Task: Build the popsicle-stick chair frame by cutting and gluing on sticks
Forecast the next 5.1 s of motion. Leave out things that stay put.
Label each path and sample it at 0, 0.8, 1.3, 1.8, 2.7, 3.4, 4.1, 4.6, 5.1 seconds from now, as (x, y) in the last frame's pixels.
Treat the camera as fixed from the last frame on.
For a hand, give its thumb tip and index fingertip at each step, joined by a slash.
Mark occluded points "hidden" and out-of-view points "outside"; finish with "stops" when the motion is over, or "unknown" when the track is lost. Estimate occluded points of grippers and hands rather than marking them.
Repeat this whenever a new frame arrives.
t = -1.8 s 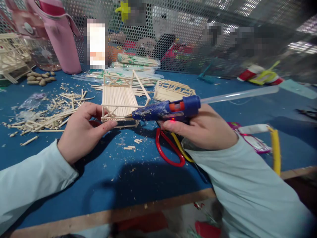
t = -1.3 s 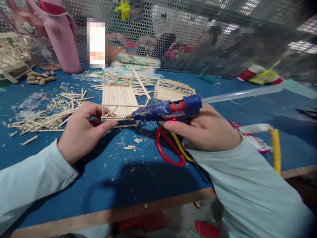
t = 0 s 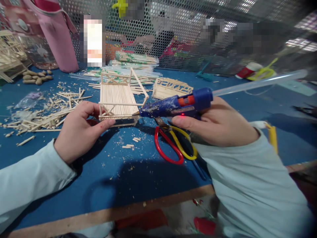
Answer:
blue hot glue gun: (177, 106) (168, 100) stops
short wooden stick piece: (130, 145) (130, 145) (133, 132) (136, 116) (124, 113) (124, 113) (123, 114) (123, 115) hidden
left hand: (112, 119)/(105, 117) (112, 119)/(105, 116) (118, 134)/(118, 140) (103, 116)/(88, 78) (120, 118)/(110, 65) (124, 115)/(113, 66) (117, 109)/(110, 66) (118, 119)/(115, 72) (116, 118)/(112, 67)
right hand: (168, 117)/(160, 113) (153, 127)/(148, 131) (130, 145)/(130, 148) (138, 121)/(130, 118) (129, 111)/(123, 110) (127, 111)/(121, 110) (133, 112)/(124, 109) (128, 114)/(122, 113) (131, 113)/(122, 112)

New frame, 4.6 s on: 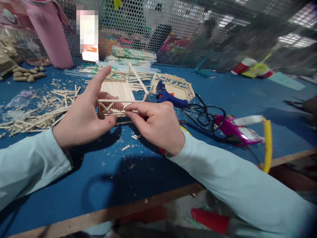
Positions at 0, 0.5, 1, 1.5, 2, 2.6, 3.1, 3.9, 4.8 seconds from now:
short wooden stick piece: (126, 147) (126, 147) (126, 147) (126, 147) (126, 147) (126, 147) (126, 147) (136, 121) (127, 111)
left hand: (118, 116)/(113, 67) (115, 115)/(110, 62) (118, 119)/(114, 119) (106, 115)/(101, 94) (120, 118)/(107, 57) (122, 115)/(111, 61) (122, 112)/(111, 64) (124, 113)/(112, 66) (123, 114)/(115, 68)
right hand: (127, 111)/(121, 111) (131, 110)/(121, 109) (133, 109)/(127, 111) (135, 106)/(127, 110) (135, 108)/(127, 112) (128, 106)/(122, 108) (131, 130)/(133, 130) (138, 120)/(135, 123) (133, 111)/(128, 112)

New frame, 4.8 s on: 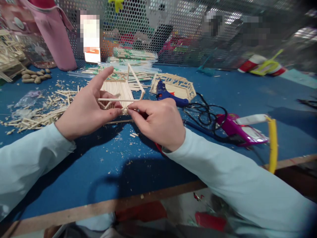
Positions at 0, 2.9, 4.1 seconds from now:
left hand: (121, 112)/(114, 68) (108, 93)/(111, 70) (117, 106)/(118, 78)

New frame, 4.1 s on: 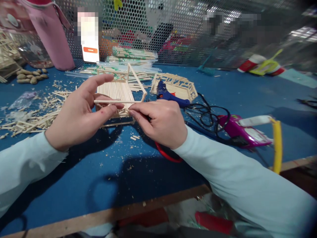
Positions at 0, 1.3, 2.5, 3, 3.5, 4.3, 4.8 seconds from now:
wooden stick chair frame: (116, 97) (116, 96) (122, 95) stops
left hand: (117, 108)/(118, 79) (124, 112)/(114, 77) (126, 114)/(142, 70) (128, 117)/(144, 78) (128, 114)/(145, 80) (127, 109)/(134, 82) (125, 107)/(131, 86)
right hand: (130, 111)/(127, 110) (129, 111)/(127, 112) (130, 118)/(126, 110) (127, 115)/(125, 113) (130, 114)/(128, 114) (131, 111)/(126, 111) (131, 111)/(124, 111)

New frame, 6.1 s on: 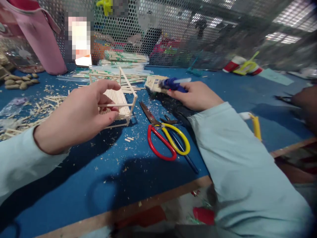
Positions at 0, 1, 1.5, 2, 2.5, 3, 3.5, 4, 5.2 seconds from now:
blue hot glue gun: (172, 85) (170, 112) (172, 110) (170, 110) (176, 109) (175, 109) (223, 71) (160, 98) (162, 99)
wooden stick chair frame: (115, 99) (113, 100) (114, 100) (114, 101) (114, 101) (115, 100) (109, 101) (109, 100) (109, 105)
left hand: (118, 110)/(120, 90) (117, 110)/(121, 90) (118, 108)/(121, 90) (117, 110)/(121, 90) (117, 113)/(121, 89) (112, 112)/(121, 84) (84, 84)/(89, 65) (101, 122)/(97, 102) (106, 130)/(102, 105)
right hand: (166, 94)/(169, 94) (168, 125)/(170, 121) (170, 122)/(162, 114) (166, 123)/(160, 114) (174, 122)/(163, 114) (175, 122)/(166, 110) (205, 90)/(197, 88) (167, 104)/(162, 93) (128, 120)/(123, 120)

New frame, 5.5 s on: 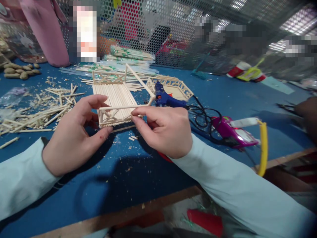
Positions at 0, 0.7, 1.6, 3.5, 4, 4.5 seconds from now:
wooden stick chair frame: (116, 100) (116, 100) (122, 100) stops
left hand: (109, 127)/(108, 100) (110, 129)/(107, 99) (123, 135)/(129, 116) (119, 134)/(137, 113) (119, 136)/(137, 119) (118, 134)/(129, 118)
right hand: (135, 117)/(130, 118) (138, 118)/(134, 112) (133, 116)/(128, 115) (135, 114)/(128, 114) (212, 82)/(179, 88) (172, 106)/(165, 97)

